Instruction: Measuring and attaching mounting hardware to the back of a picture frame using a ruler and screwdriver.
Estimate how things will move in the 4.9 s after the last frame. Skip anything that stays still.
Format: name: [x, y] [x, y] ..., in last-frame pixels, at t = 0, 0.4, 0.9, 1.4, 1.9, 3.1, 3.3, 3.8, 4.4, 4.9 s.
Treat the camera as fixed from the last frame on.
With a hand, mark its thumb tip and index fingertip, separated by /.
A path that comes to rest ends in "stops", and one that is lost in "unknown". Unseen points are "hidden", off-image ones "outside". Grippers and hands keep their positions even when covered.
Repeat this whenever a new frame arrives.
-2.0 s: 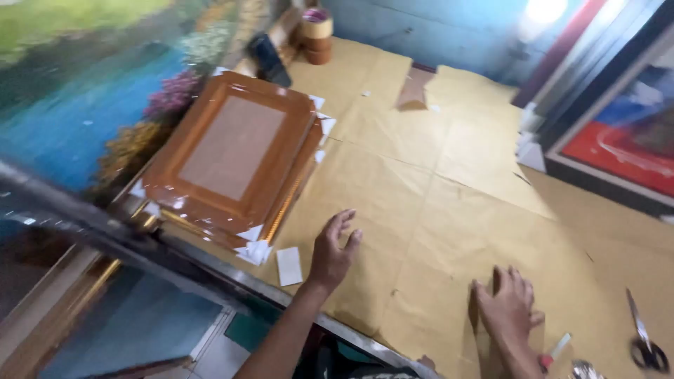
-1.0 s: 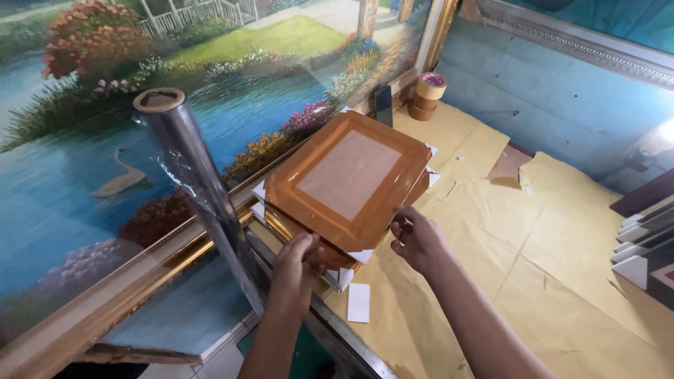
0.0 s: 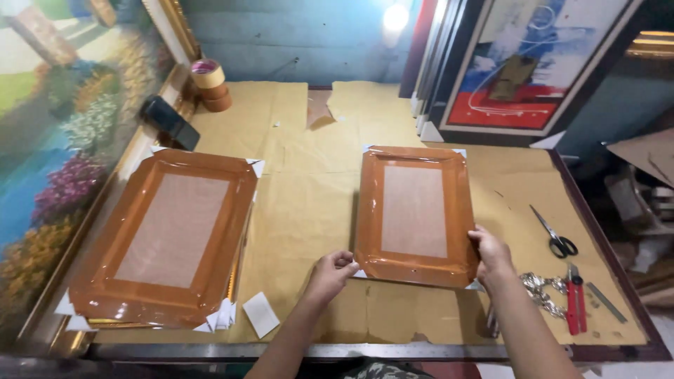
brown taped picture frame: [413, 213] [398, 218] [400, 216] [411, 211] stops
long steel ruler: [353, 351] [353, 351] [353, 351] [353, 351] [356, 349] [403, 346] [474, 316] [532, 272] [514, 248] [508, 235]
left hand: [357, 266]/[354, 261] [360, 272]/[353, 267] [359, 273]/[350, 251] [378, 282]/[367, 263] [376, 293]/[367, 268] [385, 356]/[393, 363] [380, 346]/[363, 341] [405, 296]/[398, 281] [408, 252]/[402, 231] [402, 233]/[397, 215]
right hand: [466, 232]/[468, 222] [444, 232]/[456, 220] [449, 237]/[461, 222] [469, 277]/[473, 255] [408, 362]/[407, 347] [489, 377]/[484, 369] [582, 346]/[581, 343] [627, 292]/[613, 271] [609, 253]/[589, 239] [469, 243]/[467, 225]

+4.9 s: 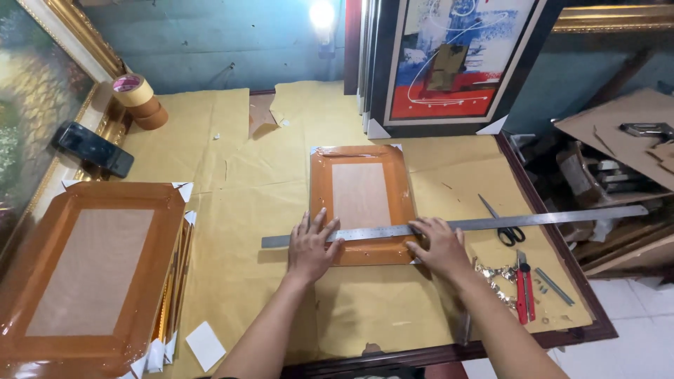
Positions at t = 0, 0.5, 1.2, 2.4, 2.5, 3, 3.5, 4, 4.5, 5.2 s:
long steel ruler: [458, 225] [473, 223] [488, 234] stops
clear and red screwdriver: [463, 321] [463, 321] [463, 321] [463, 321] [463, 321] [464, 291] [460, 253] [461, 246] [434, 254] [399, 244]
left hand: [342, 240]/[337, 221] [314, 239]/[277, 225] [329, 243]/[296, 238] [336, 247]/[301, 249] stops
right hand: [411, 242]/[409, 223] [431, 229]/[433, 221] [468, 240]/[462, 228] [496, 277]/[496, 267] [478, 280]/[481, 279] [460, 278]/[465, 277] [462, 245]/[457, 227] [438, 223]/[440, 221] [419, 242]/[422, 237] [369, 235]/[371, 227]

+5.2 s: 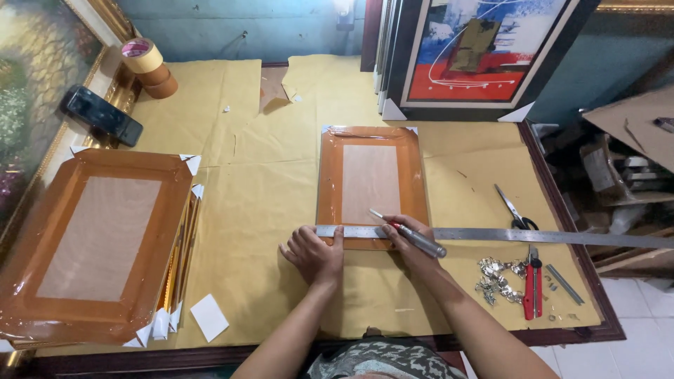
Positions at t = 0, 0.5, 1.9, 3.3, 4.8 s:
long steel ruler: [505, 235] [502, 237] [505, 235] [444, 304] [403, 319]
clear and red screwdriver: [411, 235] [421, 231] [451, 241] [474, 332] [495, 307]
left hand: [341, 231]/[313, 231] [340, 230]/[313, 230] [341, 232]/[313, 232] [333, 342]/[319, 331] [353, 311]/[356, 305]
right hand: [381, 225]/[383, 216] [395, 217]/[399, 233] [427, 220]/[425, 221] [459, 321]/[456, 315] [485, 294]/[483, 297]

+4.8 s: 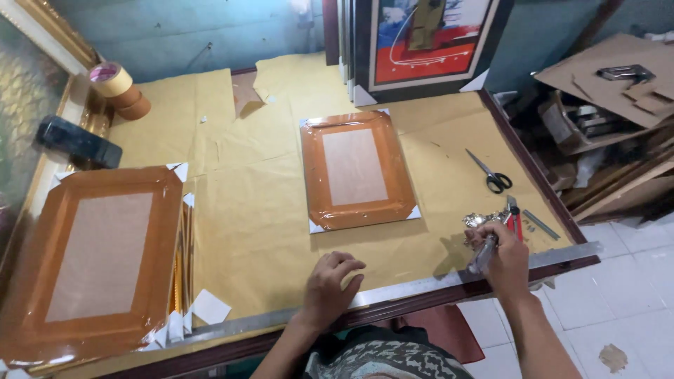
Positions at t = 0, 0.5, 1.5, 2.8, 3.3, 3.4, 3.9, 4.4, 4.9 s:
clear and red screwdriver: [487, 249] [536, 225] [496, 215] [429, 228] [432, 221] [432, 219] [434, 219] [429, 221] [426, 221]
small metal hanger: hidden hidden [451, 202] [396, 222] stops
left hand: [360, 274]/[362, 268] [464, 227]/[470, 224] [459, 202]/[460, 201] [397, 226]/[395, 222] stops
right hand: [475, 236]/[474, 239] [517, 231]/[535, 206] [474, 233]/[473, 230] [401, 226]/[402, 227] [405, 219]/[405, 221] [404, 219]/[404, 219] [410, 217]/[409, 220] [405, 216]/[404, 220] [401, 216]/[402, 219]

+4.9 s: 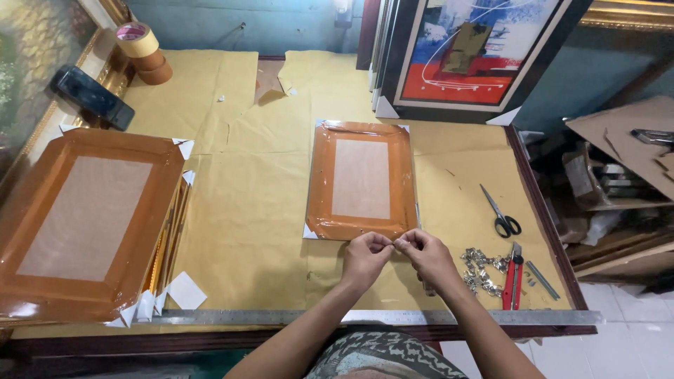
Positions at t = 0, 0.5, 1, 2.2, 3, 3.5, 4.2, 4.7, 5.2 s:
clear and red screwdriver: [423, 256] [422, 256] [423, 231] [405, 214] [394, 211] [382, 210] stops
small metal hanger: [392, 243] [394, 241] [369, 227] [367, 232] [367, 227] [364, 232] stops
left hand: [391, 249]/[391, 243] [393, 247]/[397, 241] [371, 231]/[370, 229] [369, 234]/[368, 232] [364, 229]/[366, 225] [361, 231]/[364, 227] [363, 240]/[359, 232] [360, 256]/[367, 236] [361, 258]/[370, 236]
right hand: [398, 245]/[398, 249] [399, 242]/[400, 238] [414, 216]/[414, 206] [410, 219]/[410, 204] [403, 217]/[399, 203] [390, 214]/[383, 202] [389, 211]/[384, 206] [386, 201]/[384, 202] [366, 195]/[398, 206]

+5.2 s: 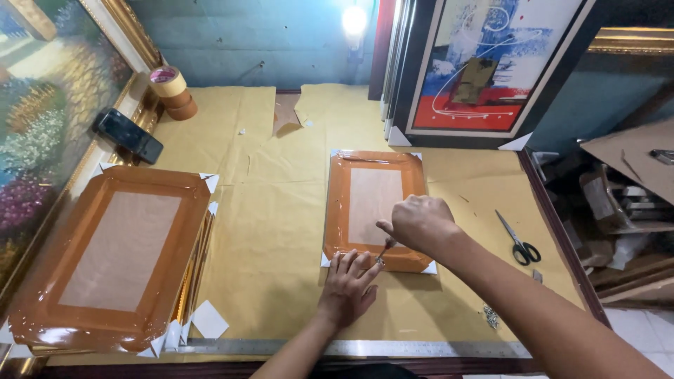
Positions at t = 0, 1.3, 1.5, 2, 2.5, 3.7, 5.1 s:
right hand: [377, 225]/[409, 234] [389, 219]/[413, 228] [415, 229]/[392, 248] [385, 246]/[388, 221] [387, 223]/[410, 228] [383, 247]/[400, 228] [390, 247]/[390, 248]

